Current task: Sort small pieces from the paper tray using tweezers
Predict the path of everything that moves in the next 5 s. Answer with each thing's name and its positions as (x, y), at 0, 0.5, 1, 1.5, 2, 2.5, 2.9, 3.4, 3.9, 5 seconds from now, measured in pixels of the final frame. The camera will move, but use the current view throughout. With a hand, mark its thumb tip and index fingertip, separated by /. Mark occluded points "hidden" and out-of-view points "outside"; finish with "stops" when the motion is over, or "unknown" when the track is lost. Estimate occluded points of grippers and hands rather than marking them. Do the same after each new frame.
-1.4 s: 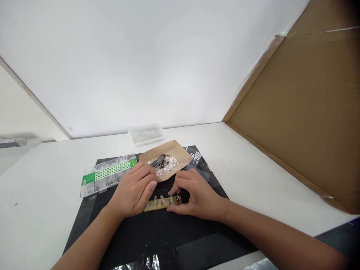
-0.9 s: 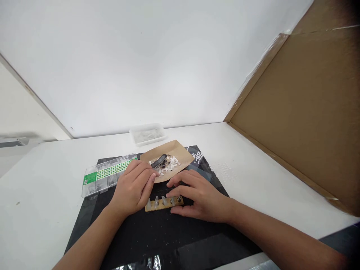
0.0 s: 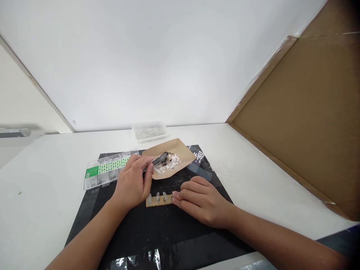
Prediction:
right hand: (178, 200)/(178, 203) (175, 202)/(181, 210) (176, 197)/(182, 205) (176, 208)/(179, 198) (193, 164)/(196, 169) (198, 154)/(197, 164) (190, 159)/(194, 162) (192, 159)/(194, 161) (197, 154)/(189, 154) (191, 156)/(188, 156)

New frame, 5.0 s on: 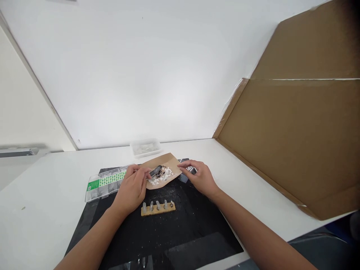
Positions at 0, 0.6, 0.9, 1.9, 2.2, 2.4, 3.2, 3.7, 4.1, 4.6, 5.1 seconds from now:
clear artificial nail tip: hidden hidden hidden hidden hidden hidden hidden hidden (147, 141) (157, 176) (167, 190)
left hand: (147, 177)/(151, 171) (146, 176)/(152, 169) (146, 176)/(151, 170) (148, 178)/(153, 172) (148, 179)/(152, 172) (148, 181)/(153, 173) (149, 181)/(154, 172) (149, 181)/(154, 173) (148, 181)/(153, 173) (153, 181)/(156, 172) (161, 191)/(166, 187)
right hand: (181, 168)/(179, 168) (183, 165)/(181, 158) (195, 156)/(185, 158) (171, 150)/(164, 142) (149, 149)/(149, 146) (149, 152)/(148, 149) (150, 144)/(147, 141) (148, 142)/(148, 143) (149, 141)/(149, 142) (158, 176)/(155, 170) (169, 197)/(168, 187)

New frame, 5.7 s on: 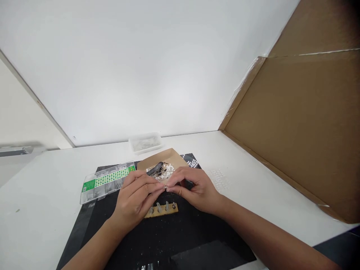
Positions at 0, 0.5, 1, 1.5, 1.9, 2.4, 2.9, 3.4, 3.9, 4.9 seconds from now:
dark gray nail file: (152, 171) (152, 171) (152, 171) (152, 171) (152, 171) (152, 171) (157, 170) (155, 170) (160, 172) (164, 171)
clear artificial nail tip: (166, 186) (165, 183) (172, 178) (174, 167) (174, 167) (177, 166) (174, 169) (172, 171) (172, 167) (171, 165)
left hand: (160, 188)/(164, 186) (159, 185)/(162, 183) (148, 175)/(152, 172) (138, 149)/(139, 149) (139, 136)/(140, 138) (155, 167)/(155, 165) (153, 172)/(152, 172) (153, 171)/(155, 169) (159, 173)/(162, 168) (163, 172)/(166, 171)
right hand: (170, 188)/(169, 186) (172, 187)/(172, 186) (176, 181)/(180, 179) (179, 171)/(175, 169) (178, 170)/(178, 171) (179, 165)/(181, 169) (176, 170)/(178, 171) (174, 173)/(177, 176) (173, 169)/(175, 171) (172, 165)/(174, 171)

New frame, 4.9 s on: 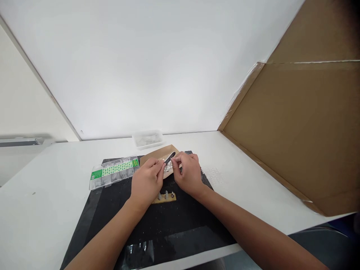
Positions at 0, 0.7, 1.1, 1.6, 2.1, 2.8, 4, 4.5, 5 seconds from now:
clear artificial nail tip: (172, 159) (168, 164) (172, 157) (179, 154) (176, 156) (174, 156) (173, 154) (170, 157) (170, 158)
left hand: (165, 164)/(167, 164) (164, 165)/(167, 168) (163, 164)/(165, 165) (169, 168)/(170, 158) (167, 165)/(168, 176) (165, 162)/(164, 175) (163, 165)/(166, 159) (164, 165)/(166, 160) (164, 163)/(167, 166)
right hand: (172, 159)/(174, 164) (170, 162)/(174, 167) (172, 160)/(174, 165) (181, 154)/(182, 158) (177, 156)/(179, 159) (175, 157)/(177, 162) (173, 156)/(175, 161) stops

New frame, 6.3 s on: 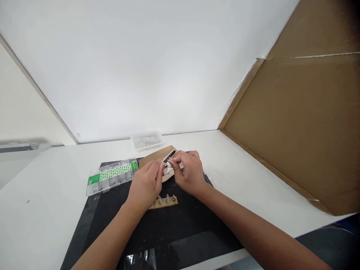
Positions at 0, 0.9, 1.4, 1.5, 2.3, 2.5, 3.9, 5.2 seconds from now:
clear artificial nail tip: (169, 160) (169, 162) (172, 168) (172, 168) (174, 167) (173, 165) (171, 172) (176, 195)
left hand: (163, 166)/(165, 172) (165, 165)/(171, 162) (171, 169)/(174, 166) (171, 171)/(173, 167) (162, 165)/(163, 165) (158, 163)/(160, 163) (170, 170)/(169, 170) (165, 169)/(168, 169)
right hand: (171, 160)/(174, 166) (173, 162)/(176, 163) (173, 166)/(177, 171) (173, 167)/(178, 173) (176, 164)/(178, 169) (174, 164)/(177, 166) (172, 173)/(180, 180) (178, 208)/(175, 195)

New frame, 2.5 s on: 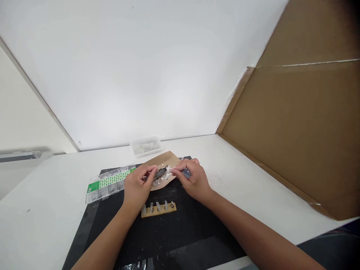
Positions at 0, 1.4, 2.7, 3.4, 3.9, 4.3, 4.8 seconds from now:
clear artificial nail tip: (170, 170) (169, 178) (174, 201) stops
left hand: (156, 169)/(158, 169) (167, 176)/(167, 176) (162, 174)/(166, 175) (159, 173)/(161, 173) (159, 174)/(161, 174) (159, 175)/(160, 176) (159, 176)/(163, 178)
right hand: (172, 169)/(175, 172) (170, 179)/(178, 186) (175, 214)/(173, 201) (176, 216)/(172, 202) (176, 214)/(172, 202) (175, 215)/(172, 202) (177, 218)/(168, 198)

